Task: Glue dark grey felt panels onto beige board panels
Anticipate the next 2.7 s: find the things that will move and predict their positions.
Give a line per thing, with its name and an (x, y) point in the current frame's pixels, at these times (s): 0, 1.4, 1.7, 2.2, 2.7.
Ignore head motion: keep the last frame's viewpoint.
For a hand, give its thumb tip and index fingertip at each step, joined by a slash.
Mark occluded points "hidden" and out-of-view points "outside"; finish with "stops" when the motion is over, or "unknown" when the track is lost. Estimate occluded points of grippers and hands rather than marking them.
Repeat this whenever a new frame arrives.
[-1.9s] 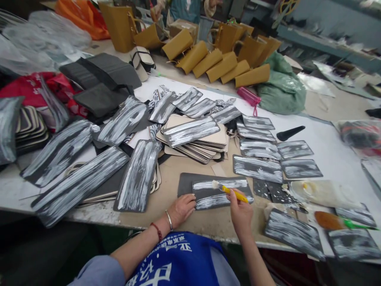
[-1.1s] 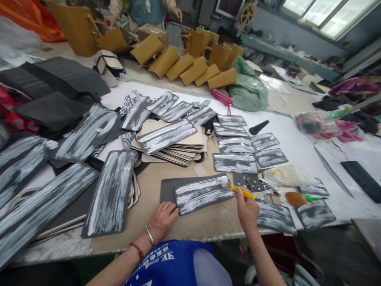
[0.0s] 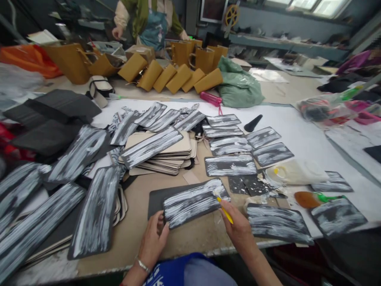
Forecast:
yellow-handled glue brush: (224, 207) (215, 217) (212, 218) stops
left hand: (167, 223)/(164, 212) (161, 201)/(166, 198) (162, 202)/(167, 199) (162, 202)/(165, 205) (165, 207)/(166, 208)
right hand: (223, 212)/(219, 201) (213, 225)/(210, 213) (211, 226)/(208, 213) stops

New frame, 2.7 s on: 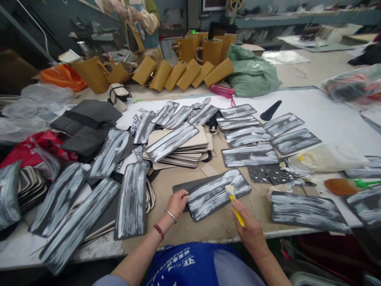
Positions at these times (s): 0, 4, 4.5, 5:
yellow-handled glue brush: (235, 207) (317, 157) (311, 169) (301, 187)
left hand: (188, 196)/(190, 198) (206, 208)/(200, 209) (204, 207)/(204, 203) (197, 211)/(199, 211)
right hand: (235, 213)/(231, 200) (317, 157)/(315, 159) unknown

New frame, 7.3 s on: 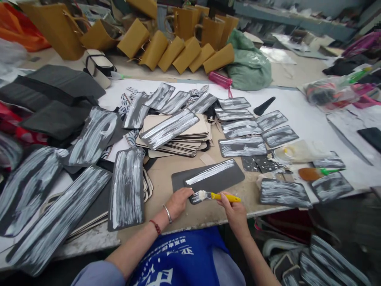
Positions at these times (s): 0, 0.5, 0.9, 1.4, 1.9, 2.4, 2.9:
yellow-handled glue brush: (219, 196) (254, 174) (246, 188) (238, 182) (210, 187) (219, 183) hidden
left hand: (183, 198)/(194, 195) (186, 201)/(196, 195) (187, 203)/(197, 197) (186, 204)/(197, 196) (187, 207)/(194, 200) (179, 191)/(186, 179) (180, 187)/(187, 176)
right hand: (222, 195)/(220, 195) (258, 173)/(254, 175) (247, 188)/(244, 182) (237, 184)/(233, 179) (213, 186)/(211, 185) (221, 180)/(218, 180) unknown

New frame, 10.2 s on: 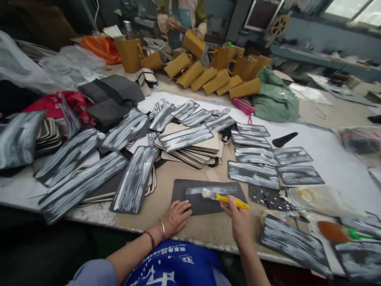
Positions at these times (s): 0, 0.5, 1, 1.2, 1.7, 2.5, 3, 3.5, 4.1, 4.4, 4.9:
yellow-handled glue brush: (226, 199) (221, 192) (252, 198) (266, 201) (225, 221) (259, 213) (256, 210) (238, 209) (210, 205) (227, 211) (257, 215)
left hand: (186, 218)/(192, 213) (185, 217)/(192, 213) (186, 214)/(192, 213) (187, 216)/(193, 213) (184, 204)/(190, 200) (188, 215)/(192, 209) (188, 214)/(192, 210) (189, 215)/(193, 210) (184, 217)/(189, 212) stops
right hand: (230, 197)/(227, 197) (222, 190)/(221, 191) unknown

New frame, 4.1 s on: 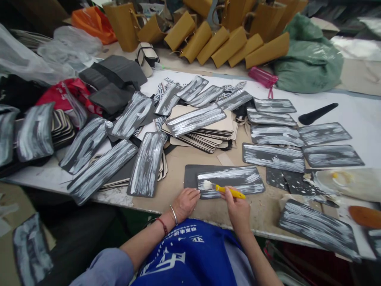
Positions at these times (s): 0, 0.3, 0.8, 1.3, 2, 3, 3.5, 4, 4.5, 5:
yellow-handled glue brush: (224, 190) (243, 197) (278, 201) (264, 198) (245, 193) (245, 195) (245, 195) (243, 195) (243, 196) (226, 183)
left hand: (197, 201)/(202, 197) (196, 201)/(202, 197) (197, 199)/(202, 197) (197, 200)/(202, 197) (193, 176)/(202, 173) (194, 174)/(203, 174) (201, 177)/(200, 175) (201, 182)/(200, 184) (200, 186)/(202, 186) (199, 183)/(200, 186)
right hand: (229, 189)/(227, 189) (243, 197)/(241, 195) (278, 203)/(275, 198) (265, 199)/(262, 193) (248, 194)/(244, 191) (248, 195)/(244, 193) (248, 195)/(243, 193) (246, 196)/(243, 193) (245, 197)/(242, 193) (230, 183)/(226, 181)

